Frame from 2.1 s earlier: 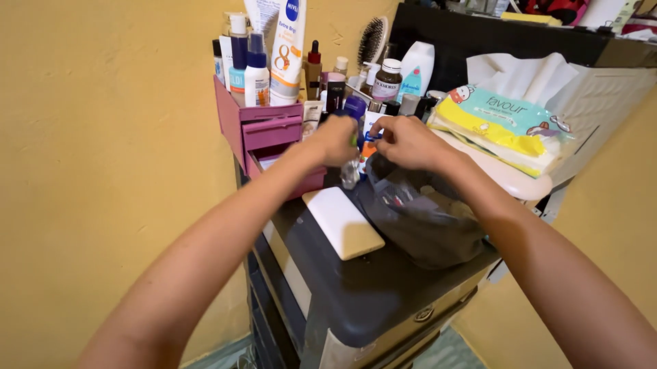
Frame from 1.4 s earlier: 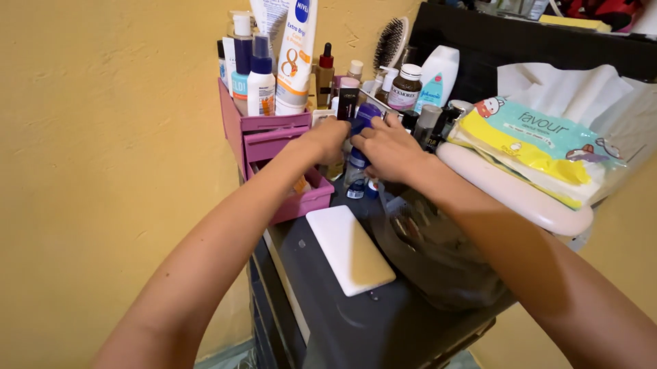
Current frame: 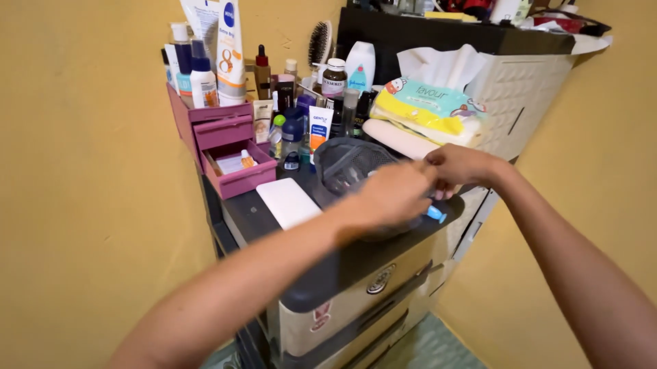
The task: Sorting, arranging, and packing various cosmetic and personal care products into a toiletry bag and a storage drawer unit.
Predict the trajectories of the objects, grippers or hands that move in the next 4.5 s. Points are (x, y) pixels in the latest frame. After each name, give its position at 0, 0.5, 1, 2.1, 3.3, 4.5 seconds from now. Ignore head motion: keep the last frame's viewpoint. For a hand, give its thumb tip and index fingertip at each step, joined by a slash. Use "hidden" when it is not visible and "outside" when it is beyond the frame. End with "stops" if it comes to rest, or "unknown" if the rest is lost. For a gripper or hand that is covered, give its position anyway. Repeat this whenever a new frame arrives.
dark gray toiletry bag: (364, 187) (360, 183) (373, 188) (374, 209) (375, 201) (418, 208)
left hand: (427, 201)/(428, 182) (420, 186)/(419, 177) (435, 190)/(433, 177) (342, 160)/(343, 158) (338, 141)/(339, 142) (405, 115)/(403, 113)
right hand: (432, 179)/(427, 186) (441, 194)/(427, 187) (439, 193)/(440, 181) (350, 193)/(368, 173) (345, 155)/(344, 146) (416, 183)/(417, 160)

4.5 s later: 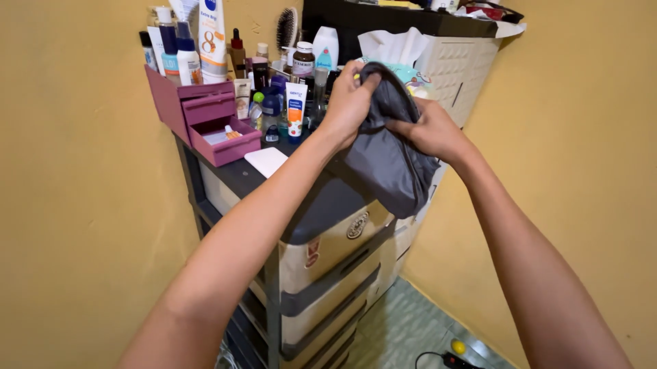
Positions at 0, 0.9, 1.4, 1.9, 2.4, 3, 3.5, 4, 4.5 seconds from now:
dark gray toiletry bag: (392, 149) (422, 212) (424, 221) (440, 201) (438, 171) (414, 204) (416, 203) (408, 200) hidden
beige drawer with stickers: (352, 228) (352, 228) (357, 225) (387, 251) (448, 282) (423, 269) (431, 268) (411, 263) (378, 227)
left hand: (378, 73)/(377, 72) (350, 226)/(351, 230) (352, 251)/(352, 249) (392, 285)/(391, 285) (463, 229)/(442, 227) (437, 229)/(414, 217) (438, 219)/(411, 211) (457, 236)/(428, 233) (394, 194)/(402, 167)
right hand: (390, 125)/(389, 110) (448, 194)/(452, 194) (452, 204)/(450, 203) (466, 166)/(463, 168) (479, 146)/(470, 144) (424, 200)/(428, 194) (453, 200)/(467, 189) (431, 212)/(418, 215) (405, 182)/(396, 186)

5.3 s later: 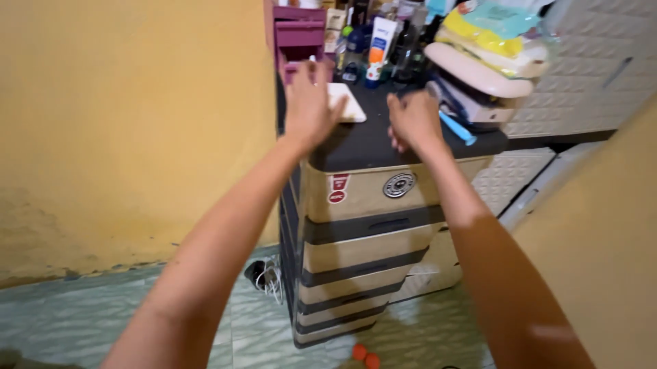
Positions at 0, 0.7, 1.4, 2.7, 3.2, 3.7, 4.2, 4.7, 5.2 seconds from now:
small pink organizer drawer: (301, 68) (301, 69) (294, 55) stops
white and orange toothpaste tube: (378, 50) (378, 50) (378, 50) (379, 57) (391, 64) (385, 64) stops
roll-on bottle with dark blue cap: (353, 59) (353, 59) (353, 59) (345, 46) (350, 40) hidden hidden hidden hidden
left hand: (344, 97)/(326, 61) (302, 81)/(265, 30) (290, 59)/(259, 25) (355, 47)/(347, 26) (362, 38)/(354, 19) (372, 30)/(359, 11) (372, 25)/(363, 7) (378, 31)/(369, 12) (380, 42)/(376, 21)
right hand: (389, 94)/(393, 122) (322, 76)/(329, 61) (308, 60)/(318, 59) (375, 70)/(383, 68) (386, 76)/(394, 74) (399, 75)/(403, 68) (380, 17)/(389, 17) (389, 30)/(392, 26) (392, 30)/(389, 24)

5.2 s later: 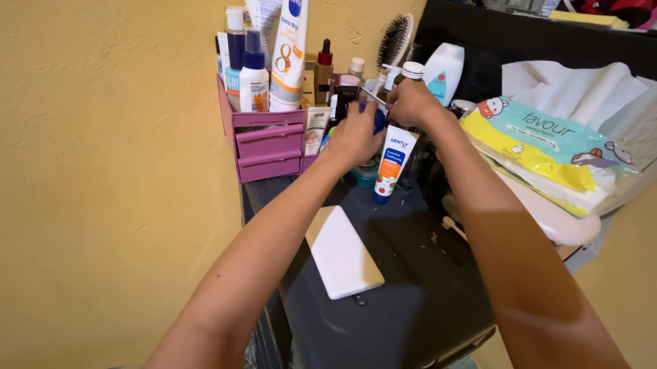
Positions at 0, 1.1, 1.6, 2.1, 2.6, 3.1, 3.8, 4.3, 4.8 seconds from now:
white and orange toothpaste tube: (392, 163) (388, 158) (378, 158) (369, 158) (396, 159) (400, 156) (401, 156) (407, 155) (411, 160)
small clear bottle with green cap: (333, 136) (333, 136) (334, 144) (334, 148) (338, 152) (349, 153) (376, 167) (377, 169) (385, 167)
left hand: (383, 136)/(373, 107) (367, 164)/(374, 122) (358, 182)/(341, 174) (372, 184)/(356, 166) (350, 169)/(313, 136) (349, 163)/(332, 143) (384, 185)/(355, 158) (379, 193)/(342, 151) (351, 243)/(322, 209)
right hand: (393, 114)/(387, 106) (395, 146)/(399, 143) (386, 146)/(390, 142) (374, 145)/(377, 145) (402, 151)/(410, 145) (398, 168)/(406, 160) (400, 168)/(409, 159) (399, 171)/(414, 153) (406, 161)/(437, 133)

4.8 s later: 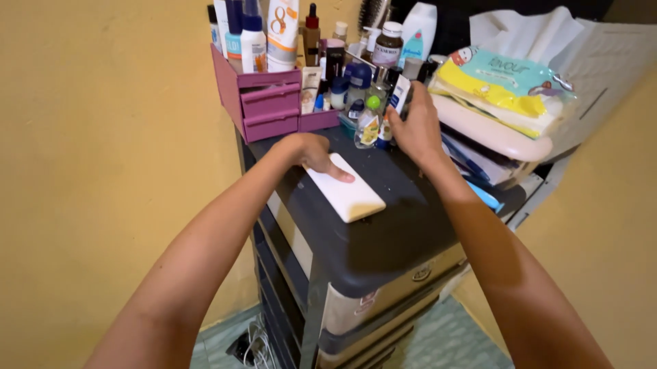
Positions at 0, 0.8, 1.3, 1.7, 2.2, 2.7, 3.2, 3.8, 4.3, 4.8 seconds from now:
white rectangular power bank: (344, 188) (483, 199) (508, 271) (529, 319) (552, 291) outside (516, 296) (457, 249) (492, 263) hidden
beige drawer with stickers: (416, 277) (416, 277) (416, 277) (423, 268) (426, 262) (487, 327) outside outside (499, 336) (466, 294)
white and orange toothpaste tube: (393, 110) (414, 122) stops
left hand: (349, 183)/(318, 163) (445, 137)/(423, 150) (410, 256)/(416, 263) (413, 285)/(412, 280) (419, 292)/(415, 287) (496, 347)/(497, 351) (586, 352)/(568, 349) (593, 355)/(602, 343) (567, 349)/(574, 335) (506, 308)/(507, 298)
right hand: (390, 107)/(415, 80) (464, 172)/(454, 180) (497, 251)/(487, 256) (518, 297)/(504, 300) (543, 275)/(529, 275) (617, 268)/(595, 276) (509, 297)/(498, 283) (477, 264)/(471, 245) (515, 247)/(513, 241) (517, 244)/(523, 238)

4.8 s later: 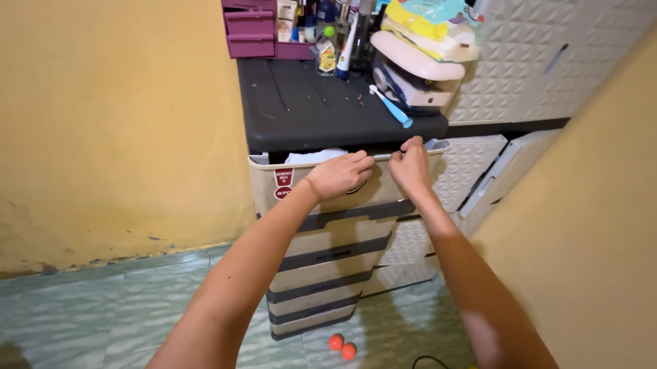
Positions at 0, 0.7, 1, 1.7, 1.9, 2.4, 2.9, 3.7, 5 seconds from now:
beige drawer with stickers: (347, 180) (342, 172) (334, 175) stops
left hand: (360, 182)/(364, 176) (352, 172)/(364, 165) (314, 103)/(316, 95) (285, 114)/(288, 113) (287, 112)/(290, 113) (285, 120)/(287, 119) (286, 108)/(286, 109) (278, 112)/(283, 115) (312, 101)/(316, 101)
right hand: (399, 150)/(406, 147) (389, 142)/(396, 138) (347, 100)/(349, 100) (311, 100)/(314, 99) (330, 100)/(331, 99) (347, 93)/(340, 90) (363, 91)/(355, 90) (365, 94)/(358, 93) (363, 114)/(357, 112)

